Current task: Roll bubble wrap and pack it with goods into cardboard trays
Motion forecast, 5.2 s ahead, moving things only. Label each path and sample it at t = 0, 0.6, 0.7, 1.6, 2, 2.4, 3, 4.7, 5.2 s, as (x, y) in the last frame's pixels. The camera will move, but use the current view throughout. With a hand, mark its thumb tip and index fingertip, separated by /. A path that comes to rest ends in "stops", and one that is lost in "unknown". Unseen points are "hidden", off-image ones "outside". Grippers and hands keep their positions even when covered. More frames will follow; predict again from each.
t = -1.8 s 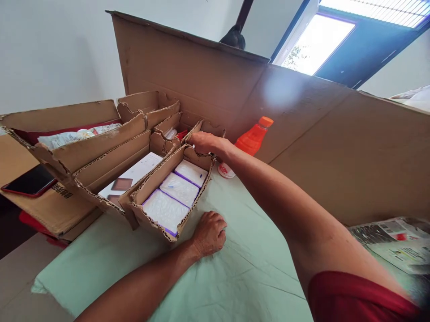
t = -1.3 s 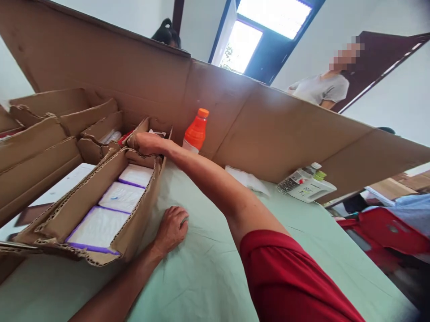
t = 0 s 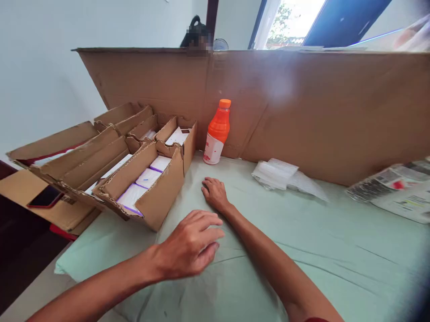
small folded bubble wrap: hidden hidden hidden (151, 134) (150, 111) (212, 190) (272, 164) (253, 158) (253, 158)
left hand: (211, 238)/(223, 237) (161, 130)/(157, 128) unknown
right hand: (204, 188)/(200, 183) (205, 189)/(202, 184) (205, 189)/(202, 184) (205, 189)/(201, 184) (206, 189)/(201, 185) (235, 193)/(217, 185) (272, 167)/(266, 174) (213, 200)/(209, 195) (216, 193)/(214, 182)

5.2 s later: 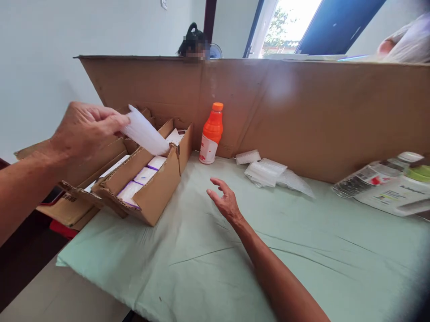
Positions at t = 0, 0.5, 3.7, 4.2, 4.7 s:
narrow folded bubble wrap: (146, 131) (246, 158) (241, 165) stops
left hand: (127, 117)/(125, 125) (143, 129)/(142, 125) (102, 141)/(96, 141) unknown
right hand: (209, 188)/(208, 178) (249, 161)/(249, 163) (219, 199)/(218, 194) (220, 201)/(217, 196) (226, 197)/(218, 190)

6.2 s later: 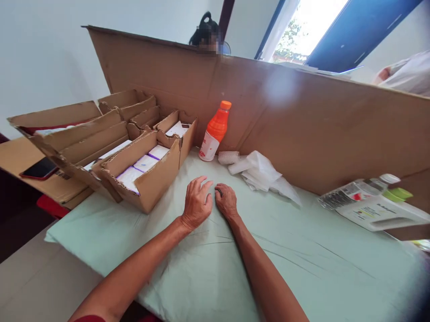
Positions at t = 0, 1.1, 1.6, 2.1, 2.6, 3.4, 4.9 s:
cardboard tray with purple tissue packs: (142, 170) (227, 238) (246, 225) (244, 219) (245, 220) (246, 217) (252, 202)
large bubble wrap sheet: (262, 167) (262, 167) (262, 167) (262, 167) (262, 167) (331, 210) (347, 282)
right hand: (217, 191)/(212, 188) (269, 274)/(267, 256) (261, 262)/(261, 251) (292, 209)/(285, 202) (313, 187)/(312, 175) (374, 233)/(376, 227) (315, 267)/(309, 250)

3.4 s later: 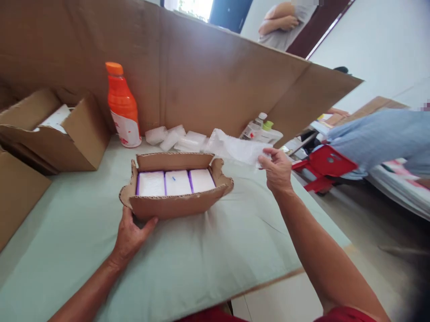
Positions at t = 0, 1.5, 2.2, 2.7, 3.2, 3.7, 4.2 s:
cardboard tray with purple tissue packs: (176, 187) (176, 171) (176, 171) (186, 177) (185, 184) stops
large bubble wrap sheet: (236, 149) (253, 193) (194, 233) (194, 233) (193, 235) (182, 230) (180, 249)
left hand: (154, 214)/(138, 201) (172, 269)/(175, 247) (148, 197)/(124, 171) (158, 206)/(148, 197) (170, 248)/(161, 253) (151, 230)/(148, 236) (147, 239)/(142, 248)
right hand: (257, 154)/(258, 150) (237, 194)/(233, 185) (206, 197)/(209, 179) (205, 201)/(210, 200) (221, 222)/(215, 211) (210, 220)/(208, 217) (207, 235)/(214, 233)

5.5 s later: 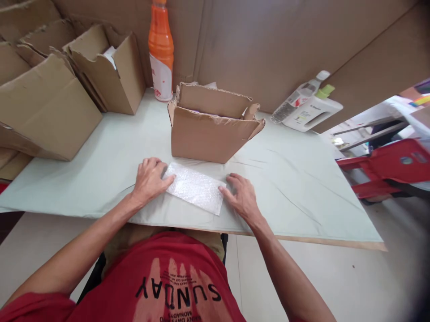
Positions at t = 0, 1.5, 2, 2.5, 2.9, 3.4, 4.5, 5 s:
cardboard tray with purple tissue packs: (212, 125) (212, 125) (212, 125) (212, 125) (214, 127) (199, 153) hidden (343, 125)
large bubble wrap sheet: (196, 187) (216, 115) (217, 114) (217, 107) (213, 112) (199, 147) hidden hidden
left hand: (171, 175)/(168, 168) (188, 117)/(185, 112) (195, 109)/(195, 111) (173, 89)/(177, 82) (185, 135)/(177, 116) (161, 154)/(156, 142) (204, 177)/(211, 165) (203, 177)/(209, 168)
right hand: (220, 187)/(223, 181) (241, 114)/(233, 120) (239, 109)/(232, 116) (274, 110)/(265, 109) (229, 149)/(235, 141) (220, 194)/(243, 151) unknown

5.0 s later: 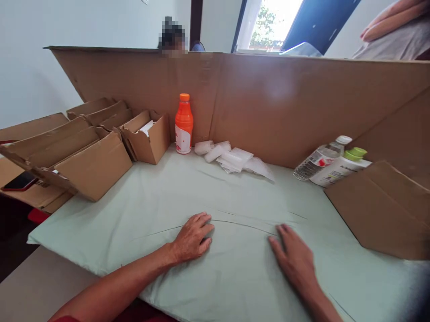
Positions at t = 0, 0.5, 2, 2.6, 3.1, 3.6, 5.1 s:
cardboard tray with white product box: (146, 137) (152, 135) (141, 179) (208, 187) (203, 186) (199, 185) (203, 170)
folded bubble wrap piece: (238, 157) (238, 157) (238, 157) (238, 157) (238, 154) (248, 217) (245, 228)
left hand: (206, 238)/(214, 228) (150, 139)/(147, 121) (128, 203)/(118, 185) (180, 202)/(176, 187) unknown
right hand: (270, 236)/(271, 227) (200, 264)/(191, 243) (188, 219)/(190, 196) (225, 218)/(228, 203) (235, 158)/(241, 152) (264, 212)/(265, 208) (268, 255)/(252, 227)

